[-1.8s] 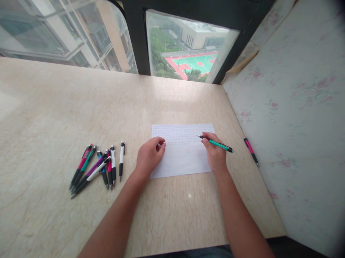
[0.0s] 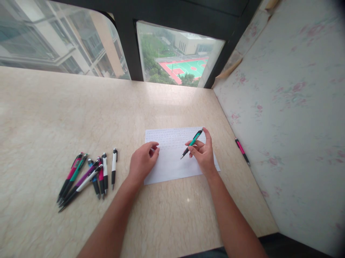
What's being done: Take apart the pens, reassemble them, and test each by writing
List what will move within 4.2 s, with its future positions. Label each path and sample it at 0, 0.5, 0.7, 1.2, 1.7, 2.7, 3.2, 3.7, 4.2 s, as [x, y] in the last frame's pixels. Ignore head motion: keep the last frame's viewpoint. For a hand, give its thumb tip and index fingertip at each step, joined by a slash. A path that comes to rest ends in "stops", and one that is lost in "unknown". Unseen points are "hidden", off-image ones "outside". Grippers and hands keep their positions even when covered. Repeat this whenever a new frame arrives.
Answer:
green pen with black grip: [192, 144] [192, 144] [192, 145] [193, 143] [212, 138] [230, 151] [241, 146] stops
right hand: [190, 147]/[204, 129] [189, 147]/[203, 129] [189, 147]/[203, 130] [191, 146]/[203, 129] [214, 143]/[214, 142] [234, 152]/[233, 153] [244, 152]/[246, 152] stops

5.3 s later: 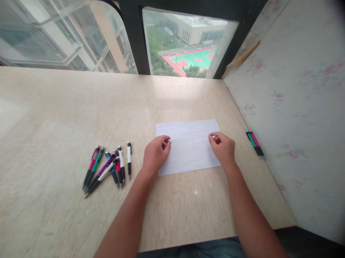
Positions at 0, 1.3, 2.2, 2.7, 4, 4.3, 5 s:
white pen barrel with black clicker: [129, 154] [150, 140] [171, 139] [171, 141] [167, 140] [167, 140] [162, 137]
left hand: [169, 143]/[170, 142] [152, 134]/[148, 136] [181, 143]/[180, 140] [181, 142]/[180, 141] [179, 141]/[176, 140] [178, 141]/[176, 138] [171, 137]/[171, 136]
right hand: [211, 137]/[209, 137] [215, 130]/[206, 133] [199, 138]/[197, 150] [195, 141]/[194, 151] [189, 146]/[191, 141] [193, 141]/[192, 144] [195, 140]/[193, 137]

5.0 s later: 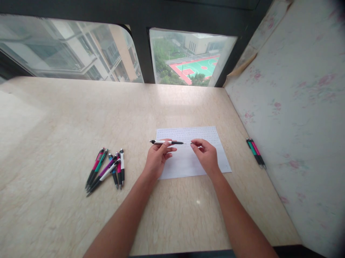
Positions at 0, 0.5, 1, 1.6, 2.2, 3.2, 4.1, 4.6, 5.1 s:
white pen barrel with black clicker: [161, 142] [157, 142] [158, 142] [168, 147] stops
small silver pen tip: [191, 143] [186, 144] [184, 140] stops
black rubber pen grip: hidden hidden hidden [185, 149] [190, 148] [186, 140] stops
left hand: [169, 142]/[170, 141] [165, 140]/[166, 140] [167, 141]/[169, 141] [178, 148]/[179, 147] [178, 147]/[178, 145] stops
right hand: [193, 145]/[191, 143] [190, 146]/[187, 144] [190, 141]/[187, 135] [189, 146]/[188, 152] [189, 148]/[186, 147] [190, 145]/[184, 150] [187, 149]/[186, 153] [186, 151]/[185, 147] [187, 150]/[185, 148]

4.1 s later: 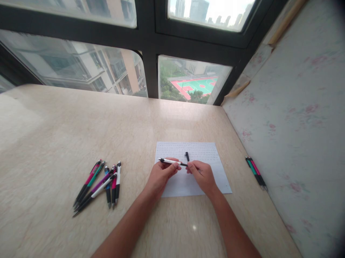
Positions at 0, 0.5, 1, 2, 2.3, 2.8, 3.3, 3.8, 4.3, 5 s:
white pen barrel with black clicker: [169, 161] [170, 161] [168, 161] [161, 157] stops
black lower barrel tube: [184, 165] [188, 165] [189, 164] [194, 163] [196, 160] [187, 158] stops
thin ink refill: hidden hidden hidden [179, 160] [178, 159] [176, 160] [180, 162] [176, 160] [176, 161] [193, 157]
left hand: [178, 163]/[177, 161] [179, 164]/[178, 162] [178, 162]/[176, 161] [169, 157]/[167, 157] [168, 157]/[165, 156] [168, 157]/[166, 156] [172, 158]/[169, 157] [168, 156]/[166, 156] [169, 156]/[166, 156] [171, 158]/[168, 157]
right hand: [189, 165]/[187, 170] [187, 168]/[186, 163] [189, 167]/[186, 164] [197, 164]/[192, 162] [200, 162]/[197, 160] [195, 154]/[193, 155] [192, 165]/[188, 164] [198, 158]/[195, 158] [199, 154]/[194, 152] [198, 161]/[197, 164]

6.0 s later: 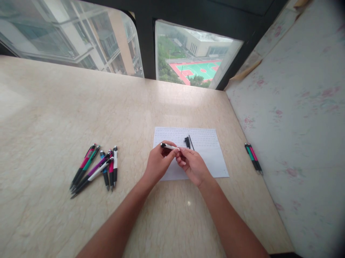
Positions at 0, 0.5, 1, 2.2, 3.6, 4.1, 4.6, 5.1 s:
white pen barrel with black clicker: [170, 147] [166, 145] [170, 146] [196, 143] [196, 142] [197, 141] [180, 144] [173, 146]
left hand: [178, 150]/[176, 149] [175, 147]/[173, 147] [178, 149]/[177, 149] [169, 143]/[173, 149] unknown
right hand: [181, 148]/[177, 153] [199, 142]/[197, 144] [182, 153]/[178, 149] [214, 143]/[212, 153] [199, 148]/[200, 149] [201, 147]/[201, 148] [188, 151]/[186, 152] [184, 152]/[183, 151]

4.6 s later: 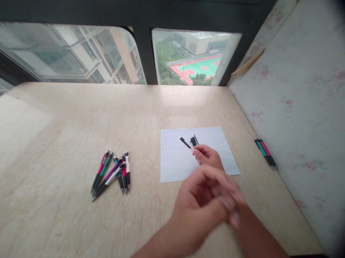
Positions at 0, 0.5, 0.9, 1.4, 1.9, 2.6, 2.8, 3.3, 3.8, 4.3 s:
white pen barrel with black clicker: [187, 144] [179, 147] [176, 147] [178, 147] [179, 147] [180, 147] [180, 148] [177, 145] [173, 145] [177, 146]
thin ink refill: [196, 140] [196, 140] [196, 140] [196, 140] [196, 140] [196, 140] [201, 145] [206, 139] [209, 145] [202, 147]
left hand: [218, 224]/[223, 217] [187, 147]/[186, 148] [180, 146]/[180, 146] [181, 148]/[182, 146] [182, 149]/[181, 147] [183, 149]/[182, 147] [183, 149]/[182, 147] [180, 147]/[179, 145] [177, 145]/[174, 143] [181, 148]/[180, 146]
right hand: [194, 151]/[193, 151] [191, 152]/[190, 151] [204, 145]/[199, 140] [200, 145]/[197, 145] [190, 153]/[189, 152] [204, 149]/[206, 147] [202, 151]/[203, 151] [207, 144]/[205, 142] [210, 143]/[209, 142] [200, 147]/[198, 150]

